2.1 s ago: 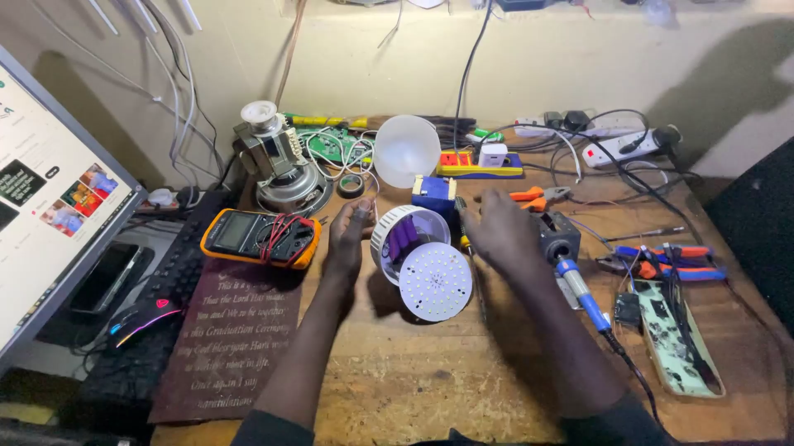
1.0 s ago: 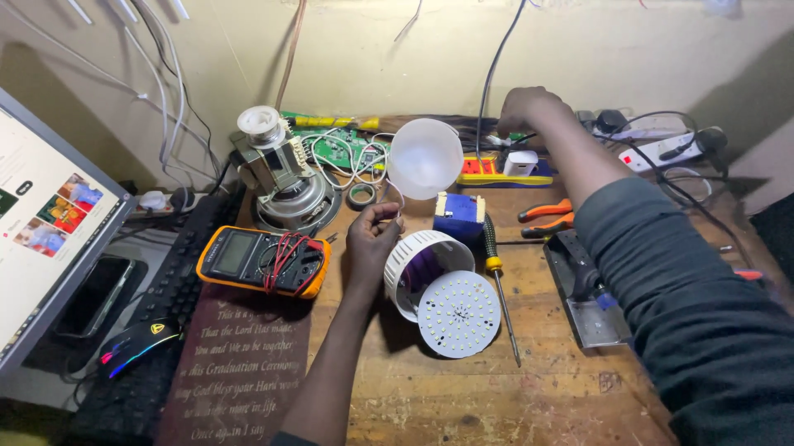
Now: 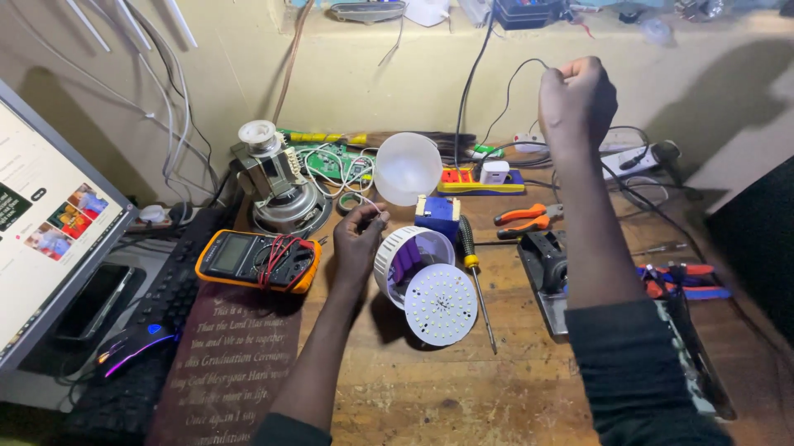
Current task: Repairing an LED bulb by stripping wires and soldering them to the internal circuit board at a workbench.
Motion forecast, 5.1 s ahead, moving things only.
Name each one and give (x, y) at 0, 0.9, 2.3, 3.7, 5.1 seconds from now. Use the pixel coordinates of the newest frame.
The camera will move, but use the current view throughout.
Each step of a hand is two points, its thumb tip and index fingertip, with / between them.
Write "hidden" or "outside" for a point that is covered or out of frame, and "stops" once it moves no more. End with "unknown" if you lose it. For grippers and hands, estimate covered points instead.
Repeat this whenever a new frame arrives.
opened white LED bulb with LED disc and leads: (424, 281) (424, 284) (438, 312) (438, 314) (430, 308)
thin black cable: (510, 87) (546, 115) (495, 222) stops
left hand: (386, 218)/(384, 208) (375, 212)/(382, 201) (421, 231)/(429, 224) (422, 241)/(427, 246) (416, 221)/(418, 239)
right hand: (562, 79)/(562, 82) (603, 94)/(600, 86) (431, 235)/(428, 230) (434, 237)/(418, 235) (427, 233)/(417, 229)

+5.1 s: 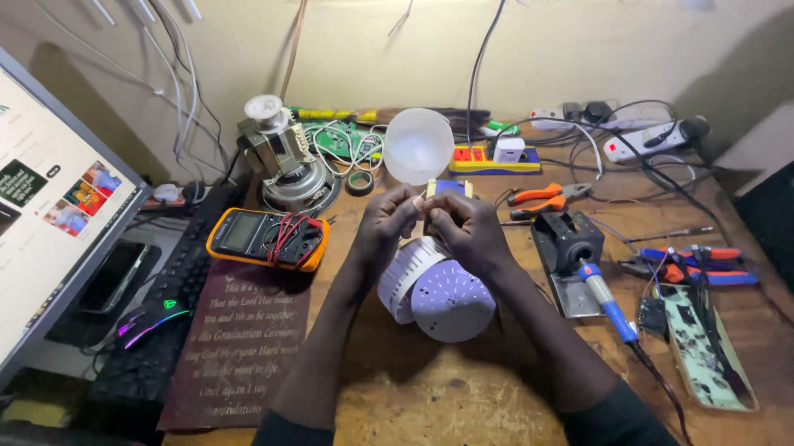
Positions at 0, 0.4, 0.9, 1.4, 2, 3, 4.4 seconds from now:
opened white LED bulb with LED disc and leads: (433, 287) (431, 287) (432, 287) (449, 281) (449, 275) (445, 282) (468, 273)
thin black cable: (502, 198) (501, 199) (532, 286) (502, 311) (510, 270) (501, 324) (503, 200)
left hand: (421, 199)/(422, 217) (430, 209)/(424, 226) (429, 208)/(421, 227) (437, 216)/(427, 232) (434, 213)/(431, 234) (432, 218)/(426, 239) (427, 203)/(439, 203)
right hand: (432, 211)/(422, 207) (437, 211)/(429, 211) (434, 216)/(426, 222) (451, 211)/(447, 221) (457, 206)/(447, 191) (439, 219)/(432, 227) (508, 204)/(527, 186)

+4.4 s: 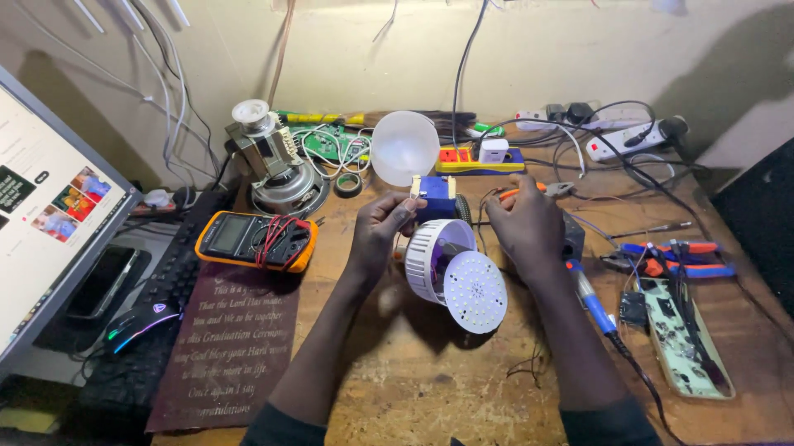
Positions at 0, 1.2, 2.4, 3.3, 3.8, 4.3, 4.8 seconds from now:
thin black cable: (486, 198) (483, 195) (506, 116) (438, 153) (469, 152) (463, 176) (484, 170)
left hand: (411, 202)/(424, 202) (399, 196)/(397, 184) (391, 208)/(412, 190) (428, 215)/(429, 208) (408, 199)/(405, 193) (408, 171)/(381, 161) (492, 143)/(514, 137)
right hand: (491, 202)/(510, 185) (476, 235)/(485, 218) (567, 113)/(583, 105) (465, 169)/(478, 145) (546, 177)/(527, 176) (498, 203)/(510, 203) (503, 176)/(507, 167)

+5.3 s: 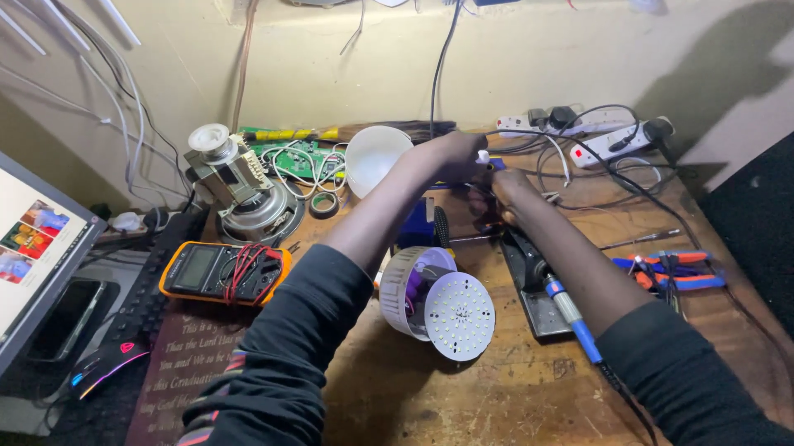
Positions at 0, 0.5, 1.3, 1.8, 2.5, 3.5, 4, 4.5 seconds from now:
thin black cable: (453, 186) (446, 179) (437, 181) (391, 206) (463, 205) (382, 178) stops
left hand: (482, 166)/(490, 151) (477, 165)/(479, 162) (470, 141)/(478, 128) (365, 155)/(369, 136) (364, 217)/(361, 215) (366, 219)/(356, 208) (365, 219)/(356, 209) (356, 215)/(353, 209)
right hand: (474, 179)/(476, 179) (470, 176)/(472, 178) (484, 175)/(481, 181) (388, 226)/(381, 207) (369, 247)/(368, 238) (370, 208)/(366, 208) (369, 211)/(365, 208) (367, 208)/(363, 199)

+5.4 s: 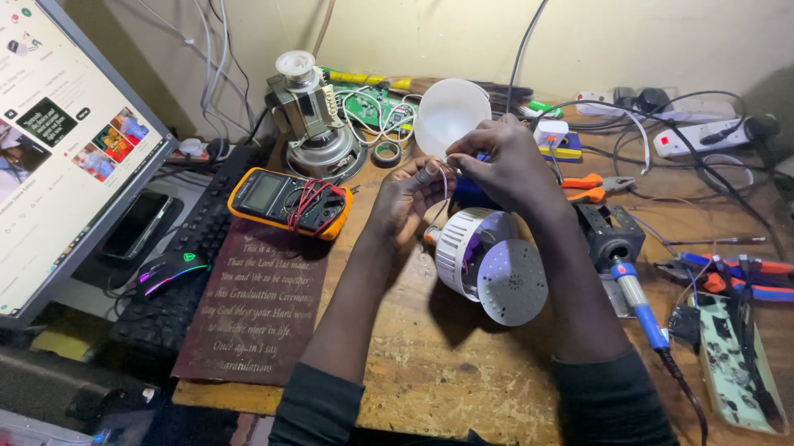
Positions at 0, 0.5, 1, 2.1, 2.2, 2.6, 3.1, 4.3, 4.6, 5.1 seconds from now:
thin black cable: (478, 156) (476, 159) (478, 159) (482, 161) (484, 162) (487, 163) (486, 163) (467, 134) (467, 140) (465, 142)
left hand: (435, 164)/(441, 165) (436, 165)/(443, 166) (438, 166)/(444, 167) (446, 170)/(450, 172) (448, 171)/(454, 172) (451, 174)/(455, 175) (451, 174)/(455, 176) (448, 162)/(442, 141) (443, 163)/(428, 142) (444, 160)/(413, 150)
right hand: (454, 159)/(450, 151) (455, 163)/(447, 158) (461, 163)/(451, 159) (465, 167)/(459, 165) (467, 170)/(463, 167) (470, 168)/(461, 167) (466, 173)/(460, 165) (457, 151)/(455, 146) (453, 164)/(448, 157) (454, 165)/(453, 168)

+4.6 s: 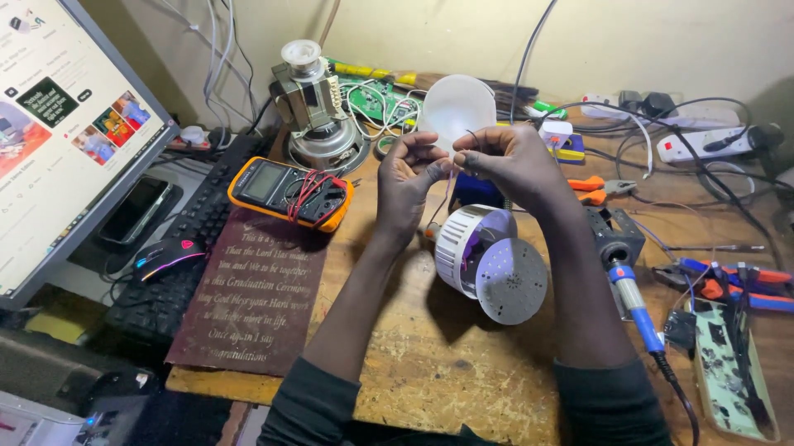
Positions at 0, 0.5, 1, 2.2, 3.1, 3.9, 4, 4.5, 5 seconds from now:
thin black cable: (473, 136) (471, 139) (474, 138) (473, 144) (471, 142) (464, 151) (464, 152) (470, 149) (464, 153)
left hand: (448, 159)/(433, 137) (449, 156)/(418, 144) (420, 146)/(389, 142) (445, 158)/(415, 140) (449, 161)/(449, 149) (433, 158)/(429, 171) (432, 167)/(428, 170) (430, 168)/(428, 164) (432, 171)/(433, 177)
right hand: (458, 160)/(454, 153) (459, 161)/(458, 165) (466, 161)/(463, 165) (452, 168)/(450, 162) (456, 167)/(452, 171) (443, 178)/(443, 171) (443, 173)/(444, 166) (451, 175)/(449, 171) (445, 178)/(447, 175)

